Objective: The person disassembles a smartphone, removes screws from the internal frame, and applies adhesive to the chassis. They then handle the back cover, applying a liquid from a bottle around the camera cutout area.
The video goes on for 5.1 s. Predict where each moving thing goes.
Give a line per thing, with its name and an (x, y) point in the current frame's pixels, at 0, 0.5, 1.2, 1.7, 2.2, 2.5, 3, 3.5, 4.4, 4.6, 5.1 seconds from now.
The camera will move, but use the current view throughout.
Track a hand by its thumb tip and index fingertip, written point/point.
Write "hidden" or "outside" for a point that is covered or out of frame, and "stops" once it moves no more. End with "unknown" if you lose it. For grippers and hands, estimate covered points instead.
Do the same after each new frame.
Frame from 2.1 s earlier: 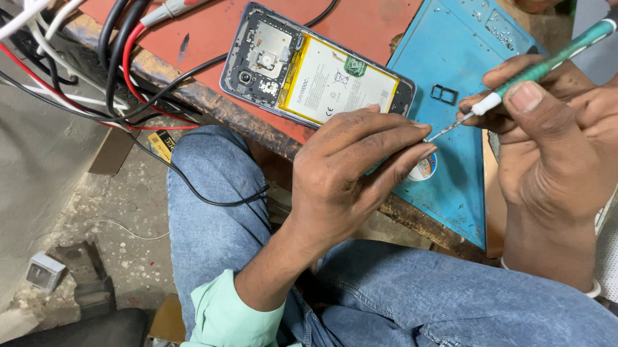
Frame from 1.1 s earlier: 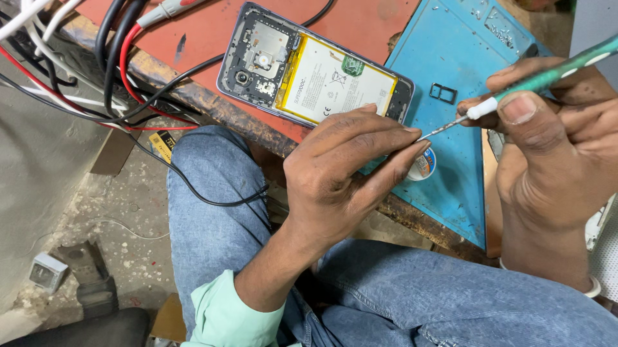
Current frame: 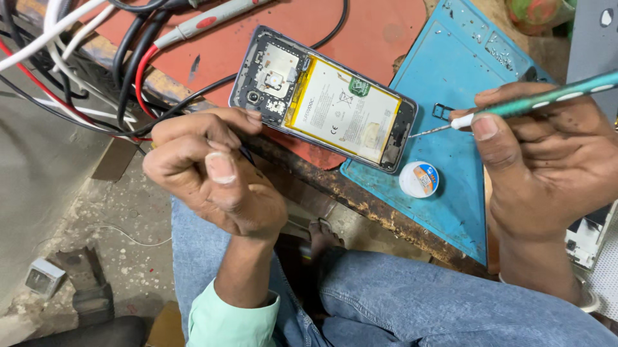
purple smartphone with exposed battery: (323, 100) (319, 107) (327, 112) (329, 110) (328, 107) (341, 116) (346, 120) (342, 121) (349, 119) (349, 118) (354, 117)
green precision screwdriver: (526, 104) (520, 102) (517, 105) (523, 101) (517, 106) (506, 89) (359, 18) (356, 25) (304, 49) (306, 49) (315, 46)
left hand: (217, 165)/(211, 149) (223, 137)/(216, 125) (204, 130)/(194, 118) (223, 119)/(216, 113) (216, 121)/(224, 114) (229, 129)/(231, 123) (232, 114)/(237, 113) (235, 110)/(239, 113) (264, 101)/(241, 105) (267, 98)/(244, 102) (271, 98)/(248, 100)
right hand: (487, 114)/(499, 103) (480, 107)/(493, 103) (479, 108)/(490, 106) (484, 108)/(496, 102) (482, 113)/(491, 107) (474, 98)/(482, 93) (337, 47)/outside (327, 51)/outside (302, 83)/(363, 0) (303, 82)/outside (307, 90)/(362, 4)

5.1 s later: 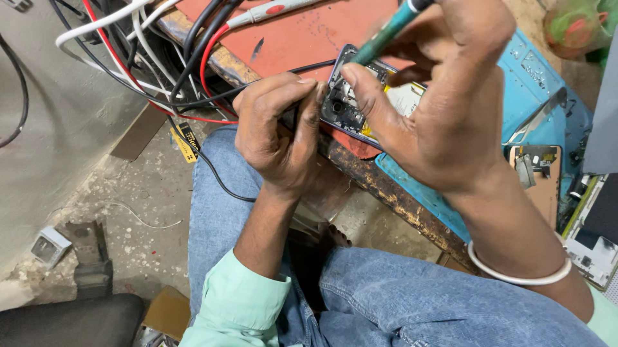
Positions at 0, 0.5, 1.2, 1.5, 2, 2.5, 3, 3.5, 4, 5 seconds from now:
green precision screwdriver: (379, 41) (410, 30) (388, 33) (388, 38) (580, 97) (557, 114) (547, 116) (538, 123) (545, 122) (600, 111)
left hand: (320, 88)/(303, 86) (317, 93)/(302, 85) (323, 93)/(307, 89) (338, 101)/(313, 76) (347, 112)/(304, 77) (337, 113)/(302, 86) (336, 113)/(302, 88) (333, 110)/(303, 87) (331, 106)/(302, 86) (323, 103)/(302, 79)
right hand: (359, 81)/(431, 8) (388, 52)/outside (377, 57)/outside (371, 53)/outside (549, 102)/(550, 103) (515, 127)/(611, 108) (505, 130)/outside (510, 137)/outside (500, 138)/outside (568, 115)/outside

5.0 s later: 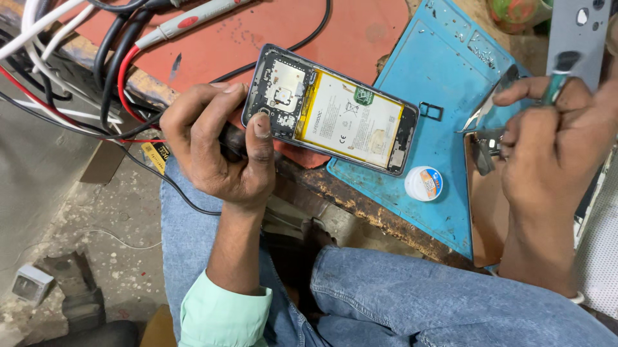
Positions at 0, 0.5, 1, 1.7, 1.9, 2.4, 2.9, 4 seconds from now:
purple smartphone with exposed battery: (330, 110) (334, 112) (326, 135) (338, 142) (341, 141) (373, 127) (362, 126) (380, 81)
green precision screwdriver: (552, 92) (477, 119) (504, 129) (515, 148) (532, 146) (529, 116) (512, 123) (482, 149)
small black SIM tray: (431, 112) (431, 116) (452, 88) (467, 97) (444, 113) hidden hidden (434, 155)
left hand: (264, 114)/(236, 90) (330, 169)/(283, 50) (356, 187)/(217, 79) (276, 178)/(234, 106) (292, 187)/(239, 94) (389, 206)/(225, 63) (367, 188)/(211, 66) (387, 89)/(272, 10)
right hand: (522, 98)/(590, 32) (437, 123)/(451, 110) (453, 115)/(465, 98) (468, 121)/(468, 114) (479, 137)/(455, 127) (486, 129)/(470, 135) (476, 131)/(453, 137) (476, 112)/(451, 147)

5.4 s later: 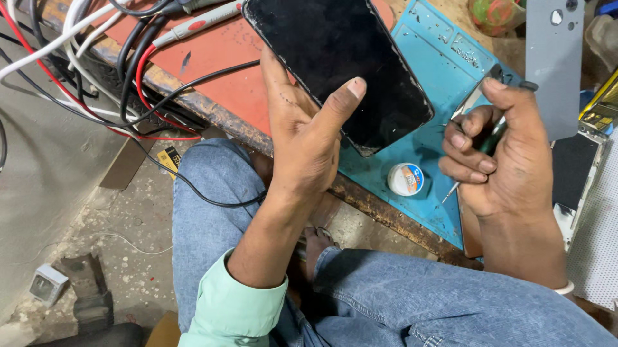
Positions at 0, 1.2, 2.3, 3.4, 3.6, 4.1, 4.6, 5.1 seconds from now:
purple smartphone with exposed battery: (340, 60) (346, 65) (377, 109) (378, 110) (378, 110) (381, 74) (268, 78) (305, 68)
green precision screwdriver: (490, 142) (497, 138) (542, 156) (509, 157) (510, 150) (599, 93) (440, 106) (427, 127)
small black SIM tray: (456, 122) (458, 102) (455, 108) (430, 111) (430, 109) hidden hidden hidden
left hand: (359, 88)/(301, 25) (373, 102)/(313, 30) (353, 100)/(398, 78) (356, 103)/(402, 86) (356, 103)/(400, 85) (340, 102)/(389, 43) (231, 60)/(301, 41) (262, 58)/(342, 30)
right hand: (498, 86)/(476, 130) (502, 91)/(472, 118) (468, 105)/(479, 98) (436, 121)/(447, 102) (434, 117)/(444, 101) (541, 94)/(540, 65) (417, 124)/(425, 86) (578, 110)/(581, 111)

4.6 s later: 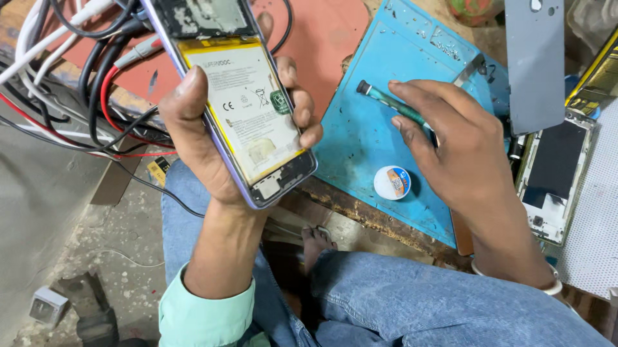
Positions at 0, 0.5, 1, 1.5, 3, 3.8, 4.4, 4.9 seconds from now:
purple smartphone with exposed battery: (232, 92) (268, 79) (272, 93) (337, 126) (359, 156) (330, 129) (272, 108) (195, 95)
green precision screwdriver: (406, 112) (400, 142) stops
black and yellow glue tube: hidden hidden hidden (541, 16) (506, 66) (498, 63) (451, 95) (436, 107)
left hand: (188, 77)/(263, 50) (219, 73)/(305, 35) (189, 64)/(306, 48) (269, 90)/(359, 101) (324, 120)/(401, 151) (263, 101)/(356, 97) (201, 101)/(284, 51) (123, 130)/(180, 35)
right hand: (394, 124)/(398, 86) (561, 92)/(565, 93) (541, 40)/(539, 42) (496, 56)/(491, 51) (532, 78)/(510, 74) (547, 76)/(517, 73) (498, 85)/(482, 98) (473, 100)/(465, 108)

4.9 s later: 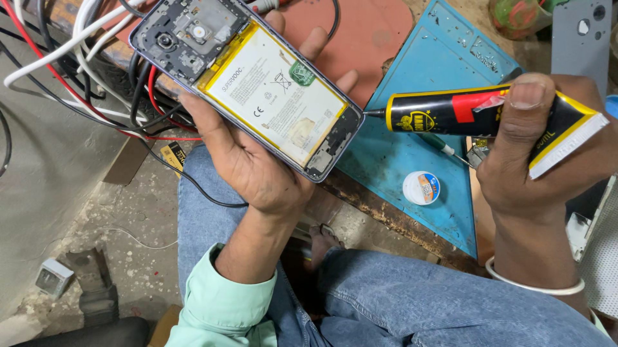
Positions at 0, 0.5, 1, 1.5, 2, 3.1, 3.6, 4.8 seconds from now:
purple smartphone with exposed battery: (251, 79) (248, 81) (253, 83) (362, 112) (392, 144) (375, 136) (332, 104) (309, 101)
black and yellow glue tube: (483, 114) (459, 138) (434, 171) (458, 171) (518, 120) (572, 68) (513, 107) (451, 184)
left hand: (182, 105)/(244, 20) (190, 115)/(243, 30) (199, 104)/(267, 45) (302, 82)/(389, 83) (314, 97)/(418, 97) (270, 88)/(401, 95) (197, 87)/(355, 67) (206, 111)/(316, 56)
right hand: (526, 109)/(511, 118) (500, 131)/(501, 128) (458, 156)/(473, 135) (476, 161)/(493, 140) (544, 125)/(541, 110) (610, 90)/(563, 79) (586, 110)/(534, 109) (498, 221)/(459, 160)

